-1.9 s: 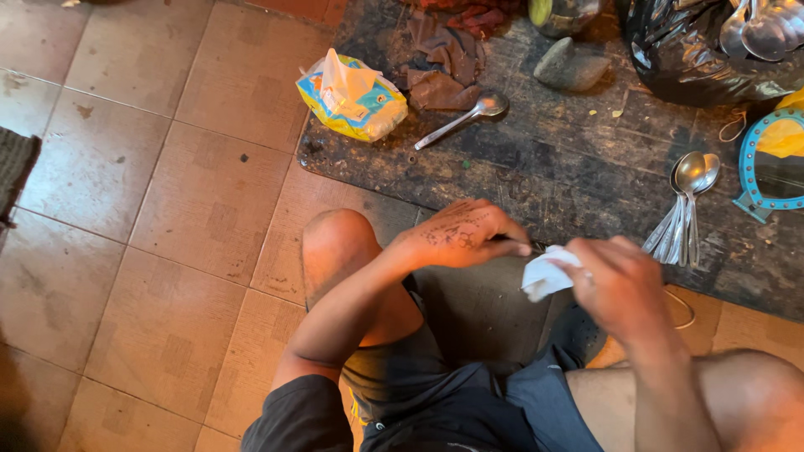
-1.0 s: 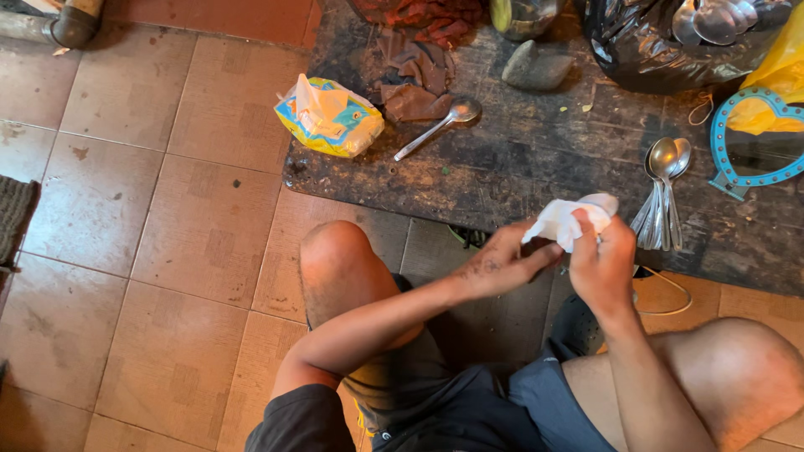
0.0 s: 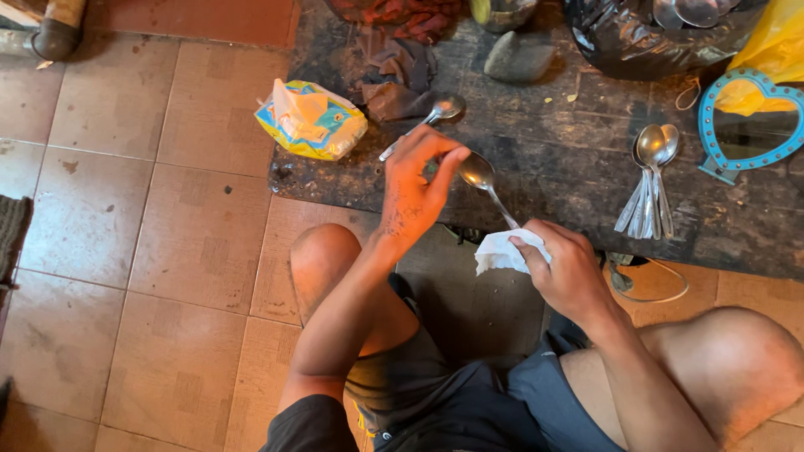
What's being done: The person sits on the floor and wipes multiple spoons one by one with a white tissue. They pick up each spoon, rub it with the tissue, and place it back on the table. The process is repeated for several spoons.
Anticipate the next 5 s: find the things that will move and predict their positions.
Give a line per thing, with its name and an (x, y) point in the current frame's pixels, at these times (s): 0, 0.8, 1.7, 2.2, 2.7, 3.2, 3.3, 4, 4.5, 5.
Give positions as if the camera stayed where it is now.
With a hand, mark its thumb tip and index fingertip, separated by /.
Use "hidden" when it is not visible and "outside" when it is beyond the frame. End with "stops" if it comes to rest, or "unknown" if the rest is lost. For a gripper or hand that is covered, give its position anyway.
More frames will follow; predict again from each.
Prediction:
white tissue: (507, 251) (662, 219) (660, 237) (712, 227) (608, 187) (610, 183) (608, 180) (600, 174) (597, 177) (617, 171)
metal spoon: (496, 200) (676, 147) (676, 164) stops
metal spoon: (426, 123) (426, 123) (419, 121) (407, 101) (547, 141) (569, 185) (567, 183) (564, 182) (562, 176) (568, 198)
left hand: (464, 150)/(458, 152) (448, 145)/(436, 127) (399, 142)/(394, 133) (386, 127)/(383, 117) (520, 183)/(520, 181) (543, 217)/(541, 202) (542, 217)/(537, 202) (533, 216)/(532, 199) (530, 211)/(530, 195) (541, 229)/(545, 212)
right hand: (517, 242)/(520, 240) (687, 216)/(684, 213) (675, 231)/(712, 241) (737, 226)/(767, 234) (621, 190)/(628, 164) (625, 164)/(631, 143) (624, 161)/(628, 141) (618, 167)/(622, 143) (622, 172)/(627, 144) (626, 170)/(632, 153)

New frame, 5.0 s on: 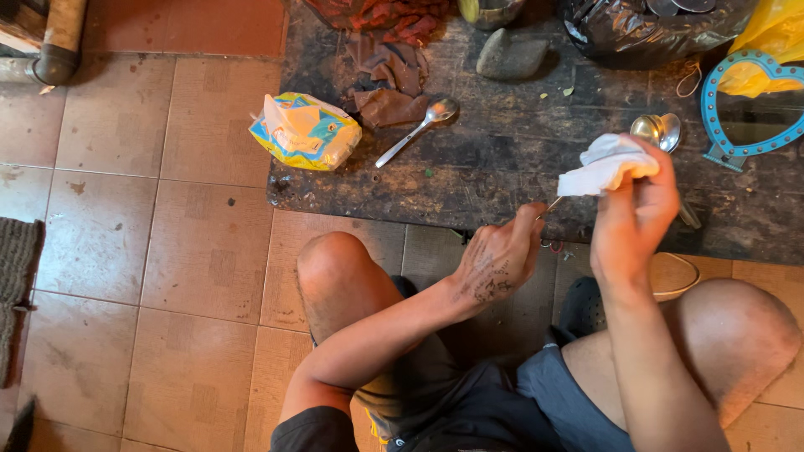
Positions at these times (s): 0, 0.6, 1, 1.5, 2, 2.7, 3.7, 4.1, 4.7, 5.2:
white tissue: (608, 167) (578, 171) (543, 206) (492, 285) (584, 177) (551, 198) (543, 203) (503, 240) (466, 296) (566, 198)
metal spoon: (562, 196) (570, 206) (508, 211) (466, 252) (556, 208) (524, 211) (503, 186) (492, 201) (508, 249) (521, 199)
left hand: (535, 230)/(538, 212) (538, 231)/(544, 220) (499, 218)/(500, 210) (450, 238)/(454, 235) (523, 232)/(519, 252) (499, 219)/(496, 228) (482, 178)/(480, 195) (470, 165)/(464, 189) (539, 216)/(529, 236) (480, 173)/(491, 184)
right hand: (617, 167)/(623, 148) (590, 163)/(595, 172) (555, 201)/(560, 203) (496, 281)/(496, 284) (603, 179)/(599, 185) (562, 201)/(557, 195) (559, 200)/(556, 197) (517, 239)/(505, 224) (477, 289)/(469, 292) (586, 186)/(587, 190)

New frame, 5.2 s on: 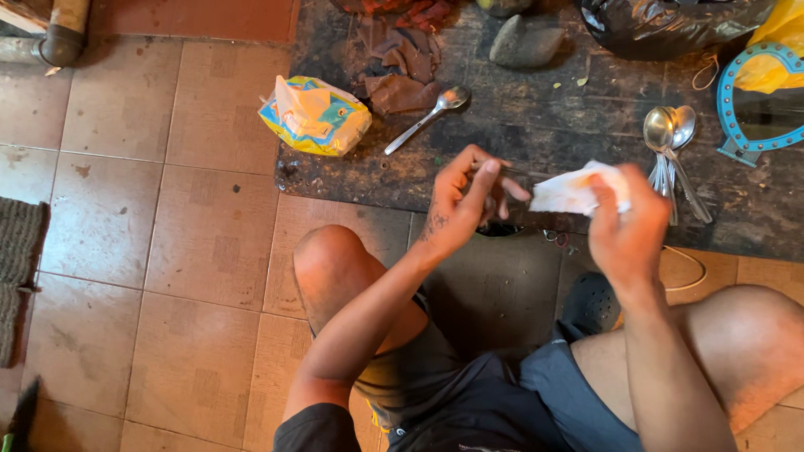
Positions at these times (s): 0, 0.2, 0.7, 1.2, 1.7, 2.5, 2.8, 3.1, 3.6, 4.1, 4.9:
white tissue: (578, 191) (636, 176) (567, 192) (581, 192) (502, 226) (524, 224) (518, 231) (511, 227) (543, 214) (603, 183) (567, 193)
metal spoon: (533, 190) (584, 192) (585, 195) (614, 168) (511, 181) (533, 200) (520, 189) (484, 162) (457, 131) (506, 219) (519, 210)
left hand: (493, 162)/(503, 174) (535, 203)/(536, 212) (562, 236)/(561, 239) (522, 176)/(531, 163) (494, 153)/(500, 157) (519, 181)/(522, 182) (505, 166)/(510, 172) (459, 128)/(464, 143) (420, 111)/(437, 118) (522, 178)/(551, 176) (525, 174)/(528, 178)
right hand: (600, 179)/(600, 184) (660, 163)/(645, 178) (582, 185)/(565, 187) (592, 183)/(575, 189) (515, 212)/(514, 220) (534, 213)/(524, 214) (528, 213)/(515, 220) (519, 215)/(511, 223) (552, 206)/(537, 203) (609, 182)/(598, 173) (578, 186)/(590, 171)

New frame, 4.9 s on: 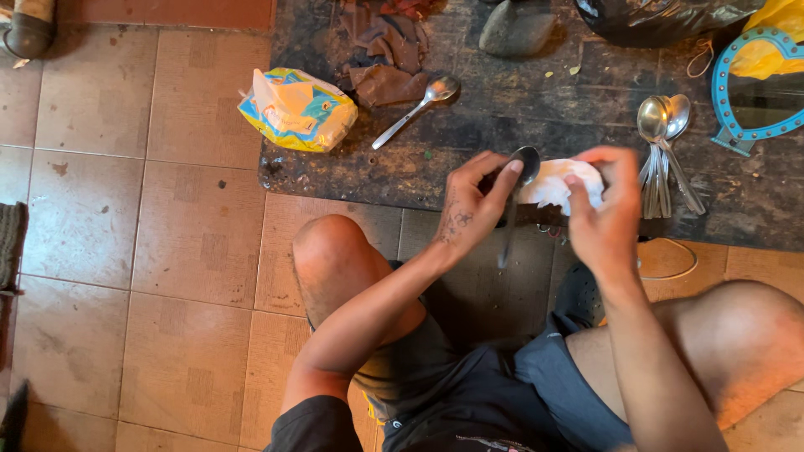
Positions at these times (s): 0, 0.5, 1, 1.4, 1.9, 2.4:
white tissue: (562, 185) (541, 212) (667, 188) (669, 184) (708, 161) (595, 162)
metal spoon: (513, 205) (525, 186) (674, 148) (666, 149) (652, 145) (652, 145)
metal spoon: (416, 109) (416, 109) (416, 109) (411, 107) (411, 91) (537, 138)
left hand: (518, 166)/(521, 169) (521, 158)/(519, 143) (418, 117)/(405, 84) (399, 120)/(397, 115) (402, 124)/(402, 108) (515, 167)/(517, 160)
right hand: (573, 177)/(585, 161) (530, 198)/(526, 201) (672, 165)/(678, 168) (667, 165)/(680, 169) (718, 177)/(742, 152) (609, 153)/(629, 141)

